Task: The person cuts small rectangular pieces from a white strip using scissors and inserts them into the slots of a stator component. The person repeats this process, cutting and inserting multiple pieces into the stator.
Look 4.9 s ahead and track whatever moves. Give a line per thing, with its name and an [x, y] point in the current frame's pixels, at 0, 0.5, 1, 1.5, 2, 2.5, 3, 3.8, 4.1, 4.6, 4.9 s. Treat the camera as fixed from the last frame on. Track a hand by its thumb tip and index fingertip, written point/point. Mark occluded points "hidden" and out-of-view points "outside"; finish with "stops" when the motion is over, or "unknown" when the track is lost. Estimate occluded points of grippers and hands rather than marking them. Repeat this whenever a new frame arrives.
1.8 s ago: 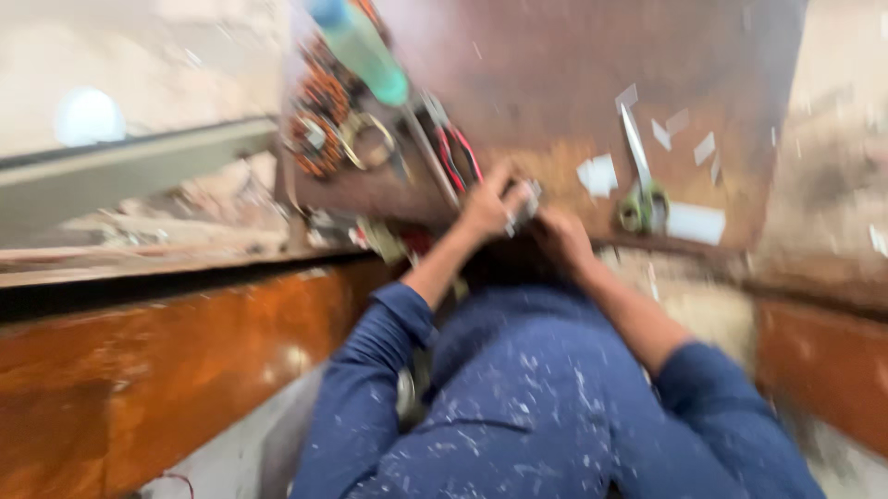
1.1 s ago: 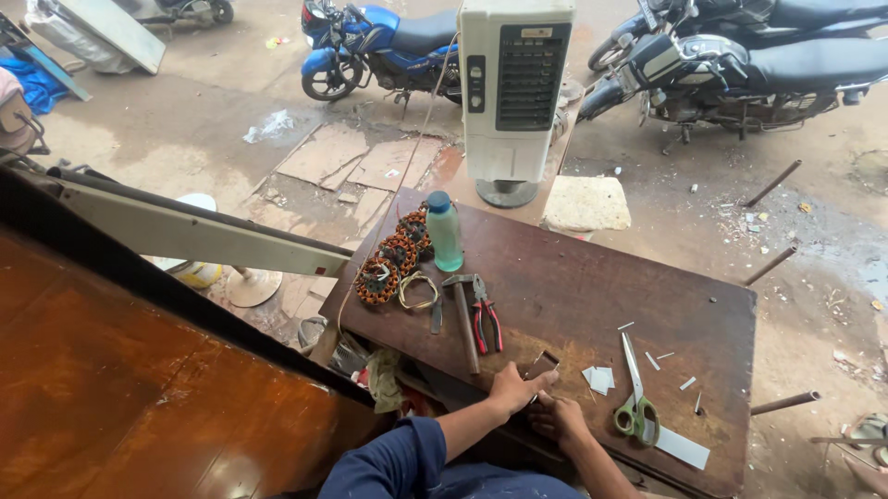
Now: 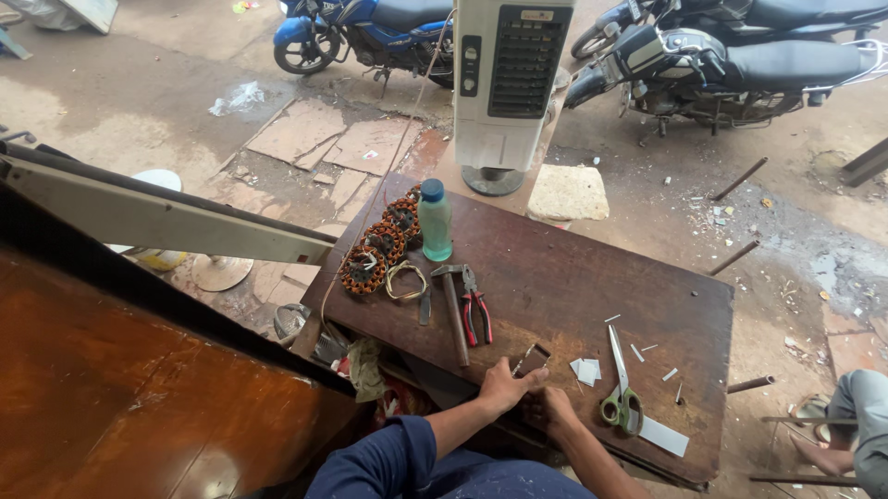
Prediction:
green-handled scissors: [623, 387] [623, 387] [623, 387] [623, 387] [623, 387] [623, 387] [620, 386] [623, 393] [596, 396] [583, 390] [584, 389]
small white insulation piece: hidden [589, 370] [590, 369] [598, 363] [606, 356] [567, 349] [568, 350] [570, 356] [565, 356] stops
left hand: [545, 375]/[511, 369] [548, 377]/[516, 362] [548, 377]/[514, 365] [549, 376]/[519, 369] [552, 372]/[523, 345] [571, 350]/[573, 350] [567, 356]/[577, 339] [567, 357]/[576, 348] [563, 356]/[572, 348] [560, 353]/[569, 345] [558, 347]/[569, 340]
right hand: [528, 388]/[524, 391] [567, 390]/[591, 371] [578, 375]/[586, 381] [597, 375]/[600, 372] [608, 364]/[612, 361] [602, 381]/[610, 370] [607, 404]/[631, 388] [596, 409]/[599, 384] [568, 414]/[578, 389] [546, 410]/[561, 380] [557, 411]/[561, 385]

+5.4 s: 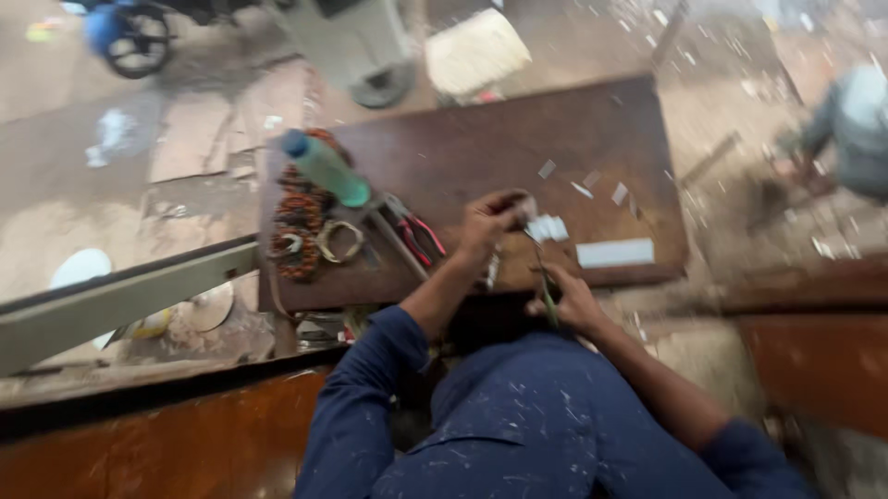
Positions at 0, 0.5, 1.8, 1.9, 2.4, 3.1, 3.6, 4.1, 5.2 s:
green-handled scissors: [541, 273] [567, 278] [565, 275] [563, 274] [583, 280] [570, 281] [569, 282] [580, 251] [572, 255]
small white insulation piece: [526, 209] [545, 232] [545, 245] [543, 244] [538, 243] [546, 238] [543, 241] [538, 264] [539, 277]
left hand: [522, 215]/[524, 201] [544, 230]/[546, 218] [542, 242]/[545, 229] [540, 244]/[543, 232] [535, 243]/[538, 235] [544, 238]/[547, 224] [543, 242]/[546, 226] [537, 263]/[540, 237] [521, 273]/[482, 242]
right hand: [532, 314]/[538, 271] [537, 320]/[551, 272] [538, 314]/[545, 270] [537, 312]/[544, 272] [555, 318]/[564, 285] [536, 328]/[552, 277] [536, 327]/[549, 277] [569, 297]/[582, 258] [544, 283]/[545, 277]

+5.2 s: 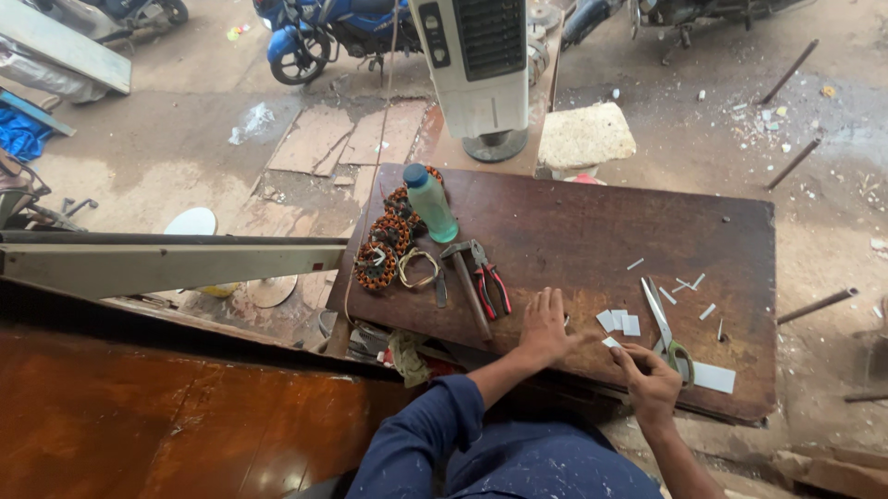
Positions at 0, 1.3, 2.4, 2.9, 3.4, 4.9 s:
small metal stator: [552, 327] [525, 310] [534, 342] [543, 342] [551, 333] [568, 325]
small white insulation piece: [612, 344] [549, 332] hidden hidden hidden hidden
left hand: [593, 334]/[559, 293] [528, 304]/[526, 284] [545, 328]/[539, 309] [561, 328]/[551, 308] [555, 344]/[532, 334] [595, 348]/[592, 334]
right hand: [616, 352]/[618, 346] [547, 329]/[559, 336] [548, 367]/[550, 357] [553, 368]/[551, 361] [555, 359]/[554, 351] [615, 338]/[609, 330]

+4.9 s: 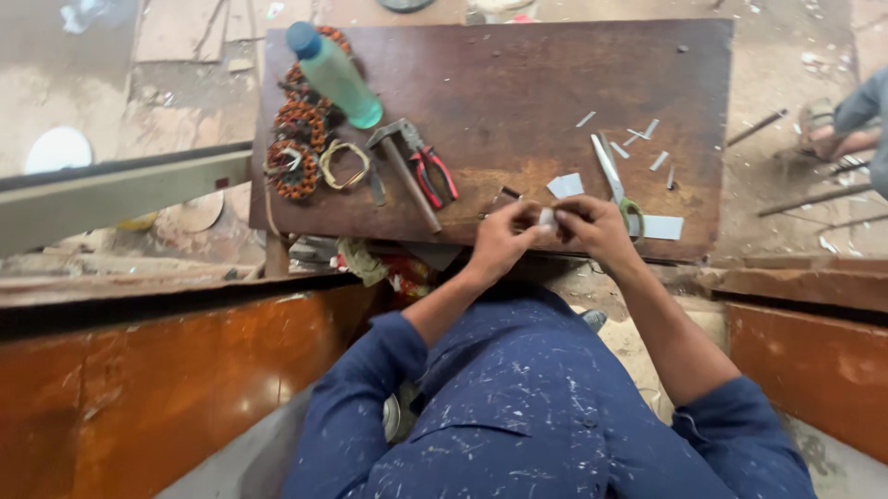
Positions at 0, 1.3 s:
green-handled scissors: [617, 194] [586, 239]
small white insulation piece: [547, 218] [556, 195]
left hand: [542, 231]/[539, 216] [556, 189]/[559, 176]
right hand: [562, 216]/[556, 208] [547, 296]/[570, 229]

